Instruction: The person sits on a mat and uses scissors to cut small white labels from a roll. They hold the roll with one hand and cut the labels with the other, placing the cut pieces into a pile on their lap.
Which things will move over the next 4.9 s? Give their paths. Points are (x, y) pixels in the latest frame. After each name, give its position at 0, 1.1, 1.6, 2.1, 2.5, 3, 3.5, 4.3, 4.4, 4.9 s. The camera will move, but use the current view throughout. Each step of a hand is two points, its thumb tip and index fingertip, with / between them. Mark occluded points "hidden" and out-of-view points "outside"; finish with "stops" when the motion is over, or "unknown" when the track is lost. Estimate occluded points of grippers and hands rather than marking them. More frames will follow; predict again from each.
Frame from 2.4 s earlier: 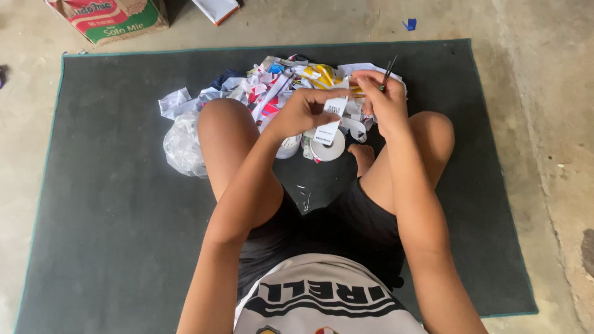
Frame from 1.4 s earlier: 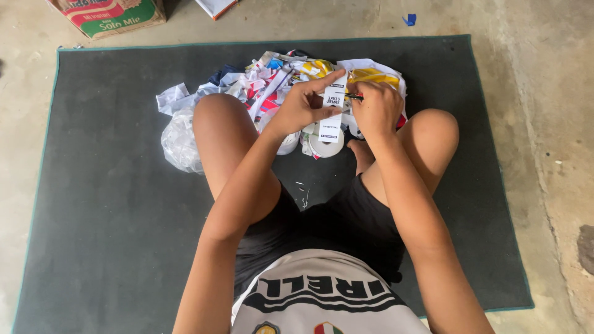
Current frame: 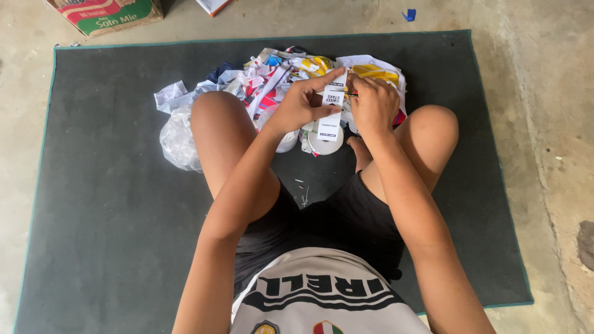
small thread snip scissors: (351, 94) (350, 95) (350, 95) (350, 96) (349, 96) (346, 90) (371, 79) (408, 76) (409, 81) (399, 81)
white printed label strip: (332, 104) (332, 104) (332, 105) (333, 105) (333, 104) (329, 76) (340, 80) (359, 87) (357, 85) (350, 77)
left hand: (337, 112)/(342, 70) (338, 111)/(343, 70) (337, 111)/(342, 69) (337, 112)/(342, 74) (337, 111)/(342, 75) (330, 106)/(333, 64) (334, 109)/(342, 71) (282, 128)/(276, 127) (274, 123)/(274, 124) (272, 130)/(263, 138)
right hand: (352, 84)/(353, 88) (352, 89)/(351, 88) (353, 92)/(352, 88) (355, 96)/(354, 91) (353, 98)/(353, 93) (352, 89)/(351, 84) (347, 78)/(342, 80) (381, 62)/(374, 67) (380, 67)/(371, 70) (369, 68)/(361, 71)

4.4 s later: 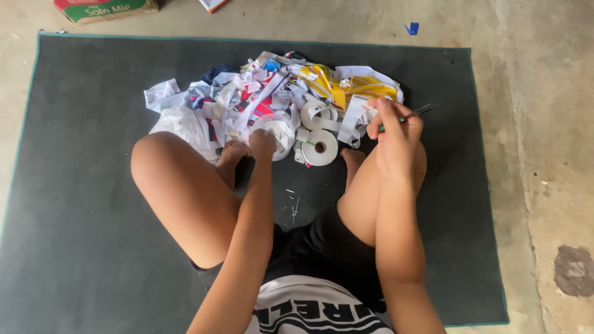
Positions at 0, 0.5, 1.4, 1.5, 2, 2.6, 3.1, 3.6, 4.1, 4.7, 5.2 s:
small thread snip scissors: (408, 116) (399, 116) (330, 129) (330, 131) (310, 162) (341, 159) (348, 131) (347, 132) (345, 131) stops
white printed label strip: (355, 113) (349, 106) (297, 108) (295, 111) (270, 128) (300, 136) (305, 143) (322, 153) stops
left hand: (268, 131)/(267, 132) (265, 137)/(256, 144) (297, 106)/(296, 77) (295, 106)/(296, 80) (282, 122)/(270, 80) (302, 131)/(300, 95) (309, 142)/(313, 106) (327, 154)/(337, 120) (326, 151)/(331, 113) stops
right hand: (380, 99)/(371, 100) (369, 100)/(360, 101) (301, 134)/(297, 136) (300, 135)/(296, 137) (285, 172)/(279, 171) (315, 163)/(311, 164) (331, 129)/(337, 126) (348, 130)/(348, 118) (347, 124)/(346, 120) (345, 126)/(344, 122) (344, 126)/(343, 125)

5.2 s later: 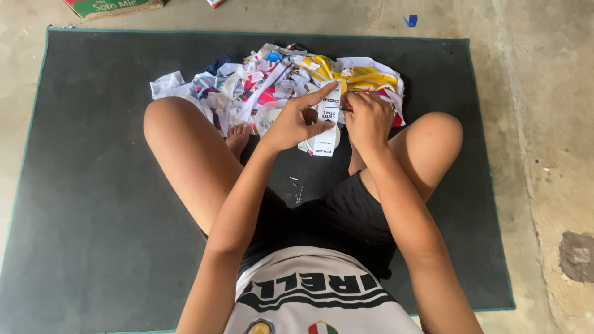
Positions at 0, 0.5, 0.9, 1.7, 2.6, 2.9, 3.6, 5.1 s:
small thread snip scissors: (345, 109) (345, 109) (344, 110) (344, 110) (343, 111) (343, 111) (343, 111) (376, 87)
white printed label strip: (327, 121) (328, 120) (327, 120) (327, 120) (328, 121) (328, 121) (329, 120) (344, 93)
left hand: (330, 126)/(336, 83) (331, 126)/(337, 83) (331, 127)/(337, 83) (331, 128)/(338, 83) (330, 128)/(337, 85) (330, 128)/(336, 88) (331, 129)/(337, 87) (305, 119)/(311, 90)
right hand: (349, 103)/(347, 102) (349, 103)/(347, 102) (349, 104)/(346, 104) (346, 104)/(344, 103) (343, 103)/(344, 101) (348, 111)/(348, 108) (348, 109)/(346, 108) (353, 81)/(347, 79)

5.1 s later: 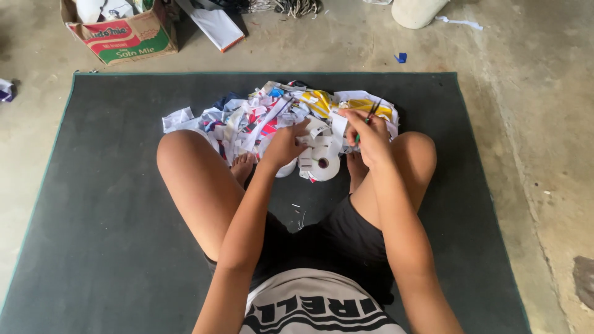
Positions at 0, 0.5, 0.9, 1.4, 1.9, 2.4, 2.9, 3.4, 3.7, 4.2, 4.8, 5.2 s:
small thread snip scissors: (368, 117) (371, 127) (366, 128) (358, 133) (357, 125) (341, 144) (343, 142) (361, 100) (361, 116) (346, 126) (342, 130) (342, 129)
white printed label strip: (340, 122) (337, 123) (334, 119) (329, 116) (328, 114) (309, 121) (304, 120) (307, 121) (314, 122) (322, 128) (328, 134) (328, 134)
left hand: (305, 147)/(310, 121) (281, 160)/(269, 158) (266, 140)/(265, 139) (270, 145)/(260, 140) (323, 90)/(329, 92) (301, 107)/(303, 91) (306, 119)/(300, 93) (309, 122)/(304, 96) (318, 128)/(313, 94) (327, 137)/(325, 100) (330, 142)/(332, 108) (328, 140)/(329, 109)
right hand: (348, 112)/(342, 110) (349, 115)/(341, 113) (348, 118)/(339, 116) (343, 119)/(336, 115) (334, 124)/(330, 121) (321, 143)/(317, 140) (328, 148)/(322, 140) (361, 92)/(357, 98) (373, 97)/(353, 119) (360, 109)/(355, 130) (353, 111)/(352, 134) (353, 111)/(352, 135)

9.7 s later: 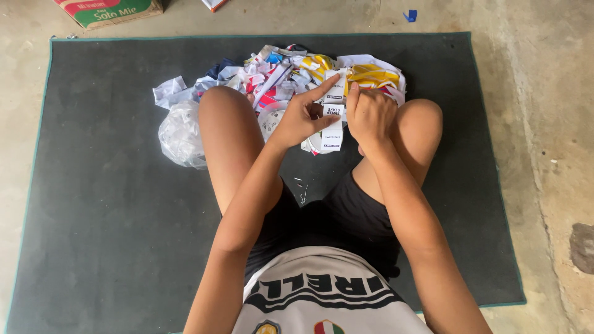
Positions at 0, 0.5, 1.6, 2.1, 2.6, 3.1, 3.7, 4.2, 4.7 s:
small thread snip scissors: (344, 105) (351, 100) (405, 84) (401, 92) (399, 85) (377, 83) (350, 99) (335, 115) (340, 114)
white printed label strip: (333, 109) (331, 83) (375, 75) (364, 83) (363, 81) (345, 82) (320, 98) (308, 107) (313, 110)
cut white label: hidden (330, 126) (316, 111) (283, 128) hidden hidden hidden hidden hidden
left hand: (335, 119)/(336, 78) (333, 116)/(332, 73) (319, 98)/(315, 80) (277, 122)/(273, 123) (287, 118)/(279, 122) (332, 88)/(319, 58) (327, 102)/(326, 77) (297, 89)/(307, 70) (318, 102)/(314, 70)
right hand: (354, 83)/(357, 106) (362, 80)/(356, 102) (381, 73)/(388, 78) (371, 83)/(375, 87) (372, 79)/(376, 85) (348, 83)/(356, 83) (325, 107)/(327, 105) (315, 129)/(322, 125) (322, 129)/(328, 126)

